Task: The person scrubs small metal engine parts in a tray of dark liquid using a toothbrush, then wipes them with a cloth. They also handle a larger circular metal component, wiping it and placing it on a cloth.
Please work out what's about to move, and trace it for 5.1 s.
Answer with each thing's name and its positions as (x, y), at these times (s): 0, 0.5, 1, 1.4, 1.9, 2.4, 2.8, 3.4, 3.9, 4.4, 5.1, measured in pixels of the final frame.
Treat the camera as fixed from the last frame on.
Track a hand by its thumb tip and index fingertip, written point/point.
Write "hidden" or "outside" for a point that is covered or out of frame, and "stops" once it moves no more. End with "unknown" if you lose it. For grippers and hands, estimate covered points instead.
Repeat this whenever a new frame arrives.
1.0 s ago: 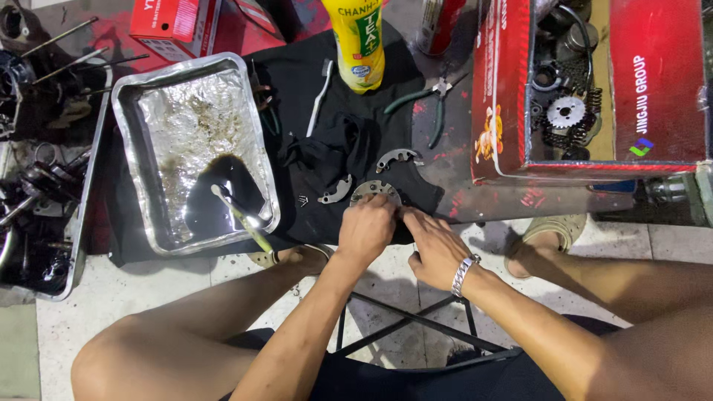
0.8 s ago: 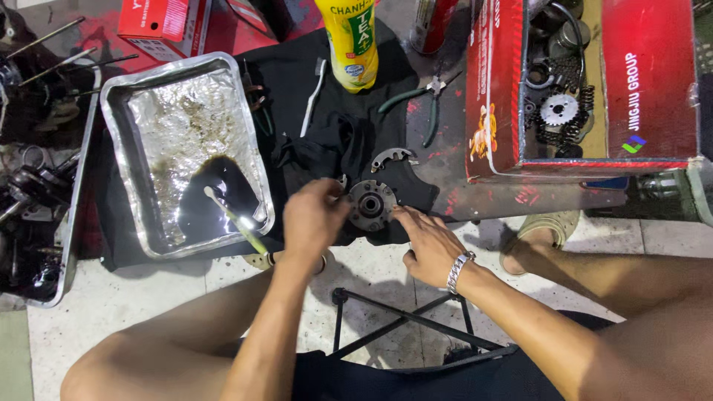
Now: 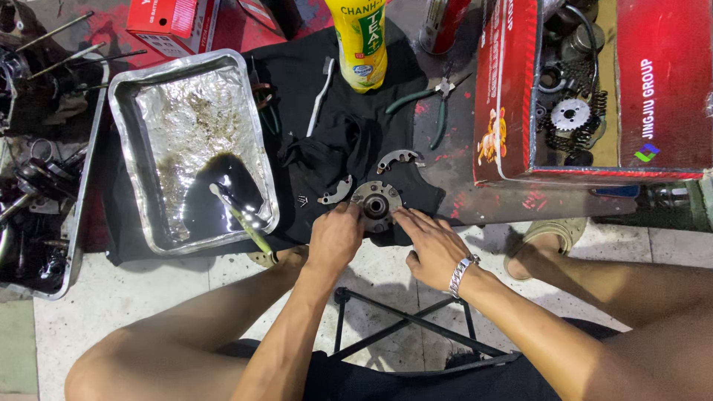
small metal clips: (302, 202) (302, 202) (302, 202) hidden hidden hidden hidden hidden (397, 232) (399, 233) (392, 229)
left hand: (363, 218)/(358, 208) (372, 191)/(377, 188) (378, 193)/(380, 191) (326, 210)/(327, 207) (304, 206)/(309, 204) (310, 208)/(311, 203) (309, 207)/(311, 205) (346, 223)/(340, 208) (353, 224)/(348, 206) (317, 205)/(319, 207) (306, 211)/(305, 213)
right hand: (415, 255)/(400, 212) (413, 260)/(399, 219) (410, 262)/(398, 214) (409, 261)/(397, 212) (408, 261)/(396, 211) (408, 258)/(397, 210) (410, 263)/(396, 213) (409, 235)/(399, 218) (422, 210)/(391, 225) (417, 209)/(385, 225) (413, 202)/(379, 222)

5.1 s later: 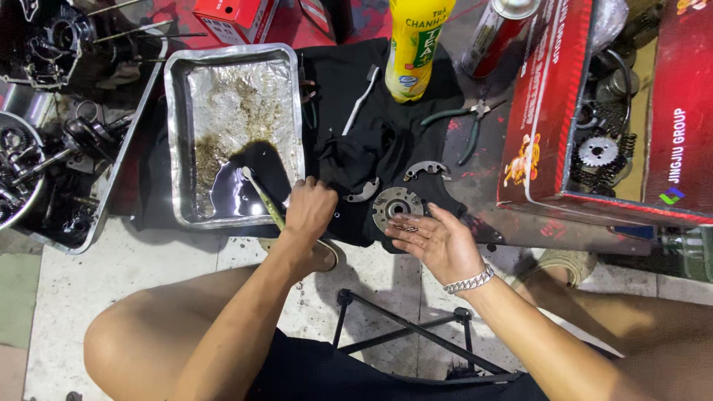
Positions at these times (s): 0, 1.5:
left hand: (324, 200)/(322, 202) (207, 217)/(205, 216)
right hand: (435, 204)/(397, 219) (118, 174)/(117, 172)

